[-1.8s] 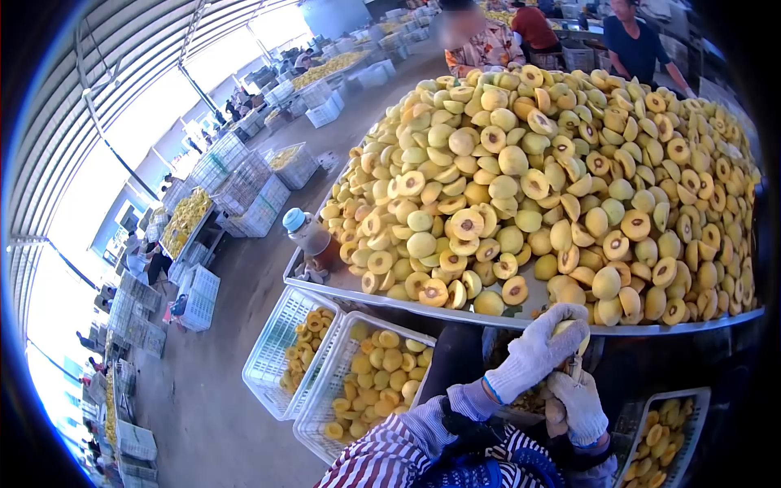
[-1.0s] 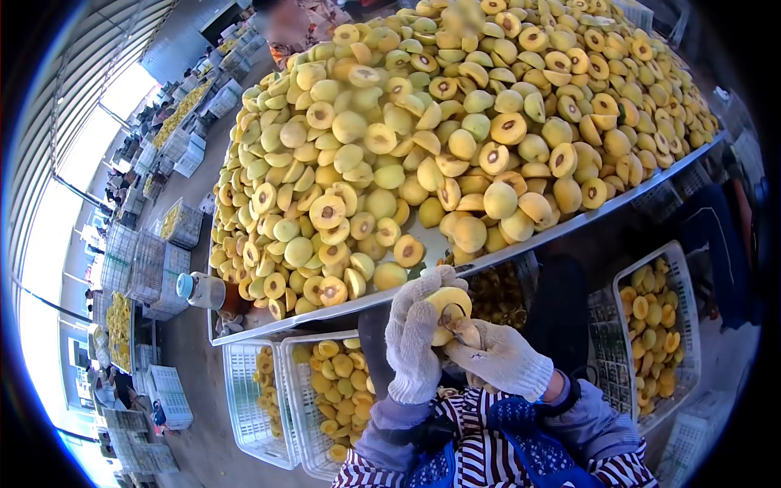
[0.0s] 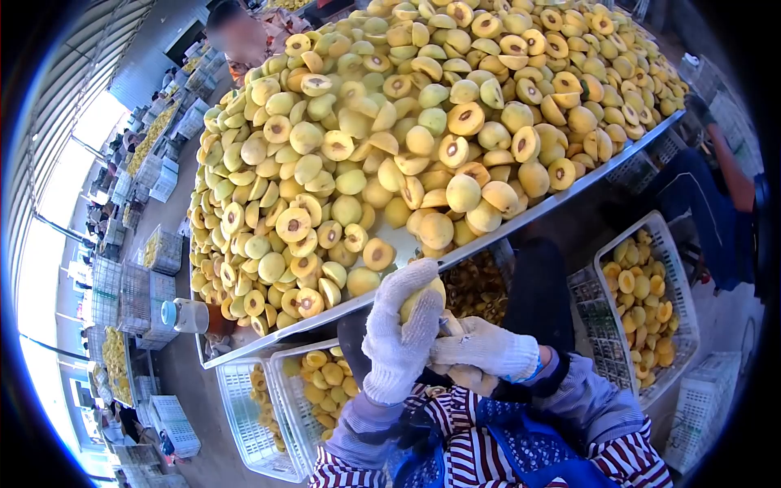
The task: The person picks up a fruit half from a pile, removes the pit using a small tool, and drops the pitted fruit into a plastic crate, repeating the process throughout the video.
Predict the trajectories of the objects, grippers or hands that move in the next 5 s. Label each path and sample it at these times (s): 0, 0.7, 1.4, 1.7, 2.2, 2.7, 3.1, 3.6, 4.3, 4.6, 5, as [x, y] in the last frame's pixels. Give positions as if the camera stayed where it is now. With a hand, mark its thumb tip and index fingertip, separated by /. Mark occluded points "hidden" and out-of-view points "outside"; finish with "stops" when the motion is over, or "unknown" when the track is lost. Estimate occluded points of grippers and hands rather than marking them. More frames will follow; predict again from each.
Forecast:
small metal loop pitting tool: [450, 325] [449, 307] [436, 327] [447, 330] [422, 327] [408, 331] [442, 306] [427, 298] [437, 311] [439, 314] [454, 330]
yellow-green peach half: [422, 303] [395, 323] [413, 312] [417, 312] [242, 386] hidden hidden hidden hidden hidden hidden
yellow-green peach half: [355, 237] [355, 237] [355, 237] [355, 237] [355, 237] [355, 237] [371, 250] [402, 277] [422, 292] [427, 292] [449, 297]
left hand: [429, 297]/[424, 274] [403, 327]/[402, 287] [409, 330]/[396, 286] [421, 324]/[401, 283] [250, 384]/[232, 379] [345, 267]/[342, 251] [363, 246]/[359, 230] [372, 257]/[399, 244] [394, 278]/[412, 263] [402, 284]/[419, 263] [442, 280]/[449, 271]
right hand: [427, 350]/[445, 366] [433, 337]/[437, 325] [420, 352]/[424, 343] [427, 355]/[439, 367] [414, 357]/[420, 343] [400, 354]/[405, 350] [431, 327]/[436, 321] [418, 322]/[427, 308] [426, 333]/[443, 324] [426, 341]/[438, 335] [438, 353]/[448, 374]

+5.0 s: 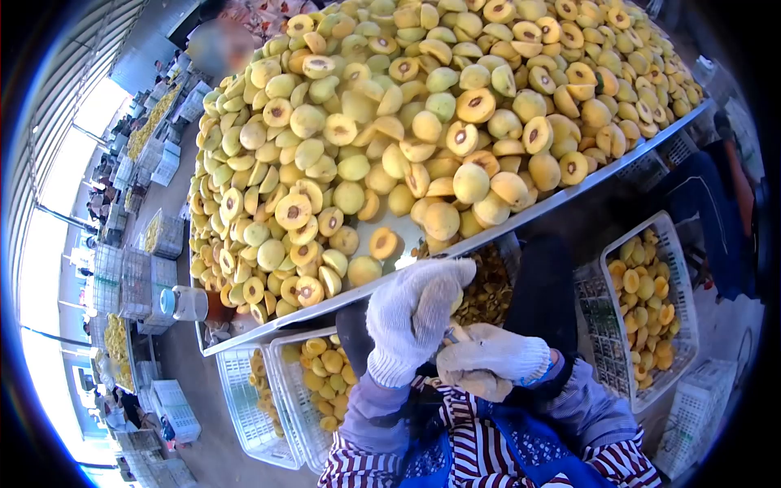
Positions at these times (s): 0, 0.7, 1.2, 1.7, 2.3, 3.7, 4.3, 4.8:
small metal loop pitting tool: [458, 332] [442, 330] [448, 307] [433, 304] [433, 339] [437, 290] [438, 306] [442, 319]
orange-yellow peach half: [383, 243] [383, 243] [408, 239] [406, 282] [426, 306] hidden hidden hidden
yellow peach half: [364, 271] [364, 271] [364, 271] [364, 271] [364, 271] [411, 274] [416, 287] [434, 284]
left hand: [448, 281]/[455, 272] [321, 303]/[309, 287] [422, 255]/[408, 227] [373, 269]/[403, 246] [420, 299]/[434, 271] [370, 263]/[399, 233] [382, 283]/[393, 251] [413, 275]/[418, 257]
right hand: [440, 356]/[449, 377] [436, 355]/[439, 356] [441, 327]/[455, 319] [420, 327]/[433, 318] [420, 368]/[439, 384] [421, 309]/[429, 315] [423, 325]/[431, 327] [426, 338]/[436, 366]

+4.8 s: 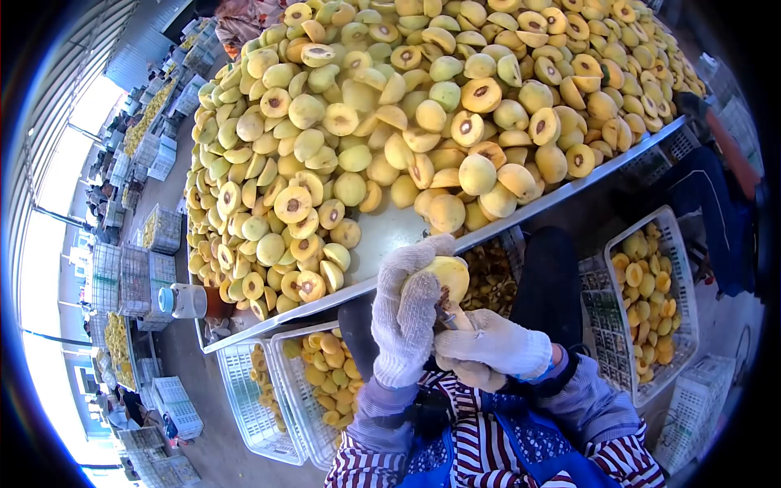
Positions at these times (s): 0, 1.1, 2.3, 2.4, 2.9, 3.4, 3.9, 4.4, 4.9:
small metal loop pitting tool: [453, 317] [471, 331] [460, 328] [459, 328] [490, 300] [453, 285] [444, 302] [456, 300] [448, 320]
yellow peach half: [444, 282] [314, 326] hidden hidden hidden hidden hidden hidden hidden
yellow peach half: hidden hidden hidden hidden hidden [393, 254] [403, 282] [409, 293] [426, 312]
left hand: [424, 274]/[427, 254] [297, 313]/[294, 306] [490, 152]/[478, 144] [475, 186]/[474, 180] [458, 208]/[447, 175] [366, 230]/[396, 221] [346, 271]/[399, 239] [362, 293]/[390, 248] [390, 304]/[406, 266]
right hand: [437, 338]/[446, 366] [471, 358]/[478, 370] [448, 356]/[456, 351] [453, 352]/[464, 350] [483, 324]/[486, 320] [441, 309]/[444, 295] [433, 325]/[438, 313] [442, 326]/[449, 317] [433, 347]/[439, 336]

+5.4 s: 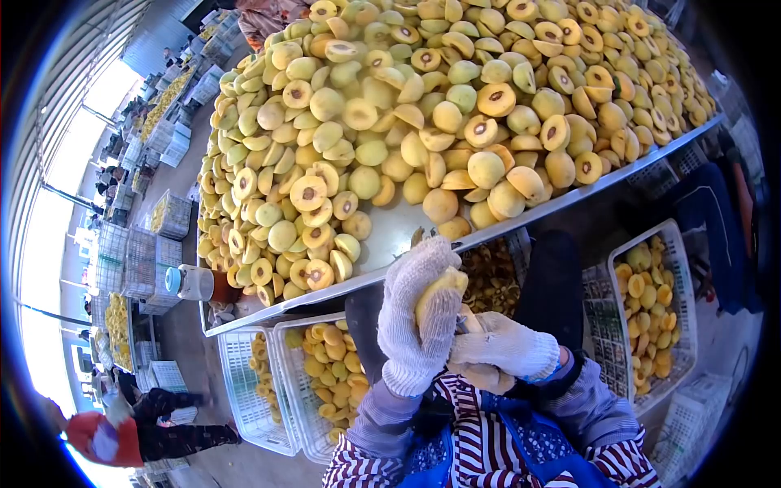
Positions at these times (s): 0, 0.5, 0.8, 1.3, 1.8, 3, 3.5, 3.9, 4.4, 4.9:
small metal loop pitting tool: [467, 320] [456, 310] [468, 314] [472, 323] [474, 318] [471, 325] [455, 307] [493, 284] [482, 281] [491, 303]
yellow peach half: [441, 296] [451, 290] [444, 279] [465, 288] [485, 297] [478, 284] hidden hidden hidden hidden
orange-yellow peach half: [441, 205] [441, 205] [441, 205] [441, 205] [441, 205] [441, 205] [441, 205] [436, 198] [463, 257] [491, 266]
left hand: [443, 278]/[435, 247] [439, 253]/[451, 253] [467, 266]/[454, 239] [484, 286]/[481, 258] [483, 272]/[489, 256] [439, 240]/[488, 242] [364, 286]/[342, 261] [452, 200]/[429, 182] [432, 222]/[475, 220] [474, 249]/[472, 221]
right hand: [445, 348]/[456, 365] [442, 335]/[447, 359] [444, 325]/[448, 346] [464, 333]/[471, 365] [476, 322]/[490, 359] [463, 346]/[470, 370] [447, 332]/[458, 351] [484, 308]/[490, 322] [468, 299]/[469, 287] [475, 324]/[475, 338]

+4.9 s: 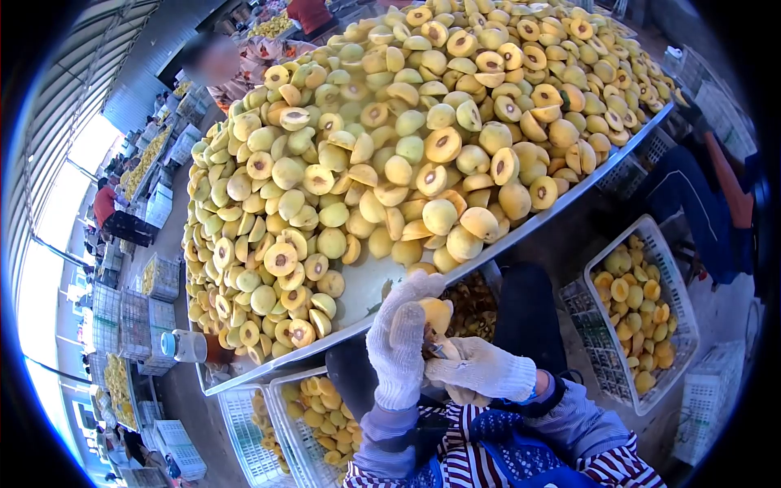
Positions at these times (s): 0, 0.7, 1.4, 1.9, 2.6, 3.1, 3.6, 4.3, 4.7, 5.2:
small metal loop pitting tool: [442, 349] [424, 366] [427, 345] [429, 330] [438, 356] [444, 360] [441, 367] [423, 356] [438, 338] [443, 328]
yellow peach half: [379, 242] [379, 242] [387, 274] [395, 310] [434, 330] [415, 337] [441, 344] hidden hidden hidden
yellow peach half: [406, 250] [406, 250] [406, 250] [406, 250] [406, 250] [406, 250] [406, 250] [406, 250] [406, 250] [373, 267]
left hand: [408, 308]/[414, 277] [312, 346]/[295, 333] [392, 285]/[374, 262] [353, 292]/[386, 272] [421, 306]/[432, 301] [439, 324]/[430, 305] [401, 323]/[442, 311] [406, 285]/[401, 268] [392, 278]/[377, 271] [387, 276]/[367, 256]
right hand: [425, 370]/[432, 381] [425, 390]/[440, 402] [440, 374]/[466, 390] [420, 352]/[425, 356] [419, 370]/[424, 380] [427, 380]/[443, 403] [437, 387]/[433, 400] [418, 380]/[433, 389] [431, 362]/[450, 370] [434, 347]/[441, 351]

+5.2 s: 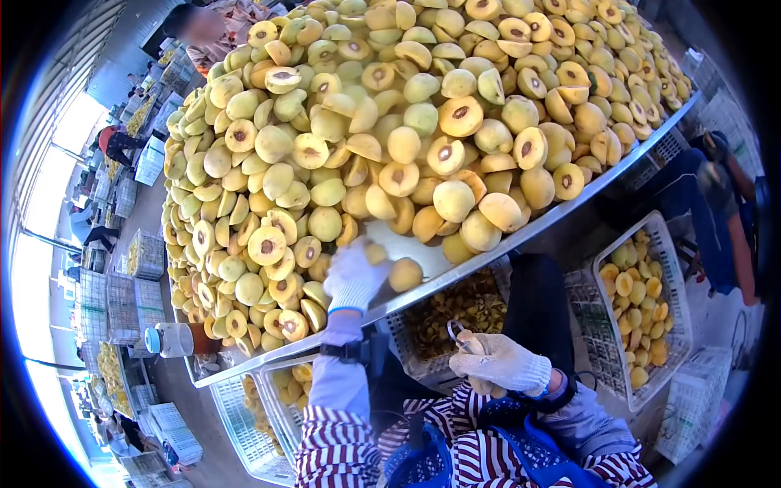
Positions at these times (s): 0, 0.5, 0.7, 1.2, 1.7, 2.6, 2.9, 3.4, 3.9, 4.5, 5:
small metal loop pitting tool: [461, 337] [441, 331] [434, 334] [442, 357] [460, 371] [445, 377] [440, 353] [440, 343] [445, 347] [439, 369] [440, 374]
yellow peach half: [373, 254] [382, 284] [405, 318] [435, 341] [465, 362] [327, 387] hidden hidden hidden hidden hidden
orange-yellow peach half: [399, 178] [399, 178] [399, 178] [399, 178] [399, 178] [399, 178] [399, 178] [371, 260] [379, 326] [421, 379] [431, 381]
left hand: [390, 264]/[367, 240] [350, 273]/[380, 256] [367, 298]/[402, 276] [410, 324]/[423, 303] [469, 335]/[464, 313] [294, 356]/[319, 340] [355, 301]/[344, 285] [378, 262]/[352, 245] [388, 314]/[370, 293] [382, 360]/[401, 316] [405, 368]/[413, 323]
right hand: [452, 360]/[457, 361] [427, 354]/[429, 352] [418, 356]/[424, 348] [423, 379]/[429, 385] [444, 394]/[460, 413] [443, 416]/[456, 417] [434, 375]/[436, 377] [434, 367]/[443, 363] [436, 366]/[449, 347] [423, 400]/[426, 387] [426, 400]/[428, 397]

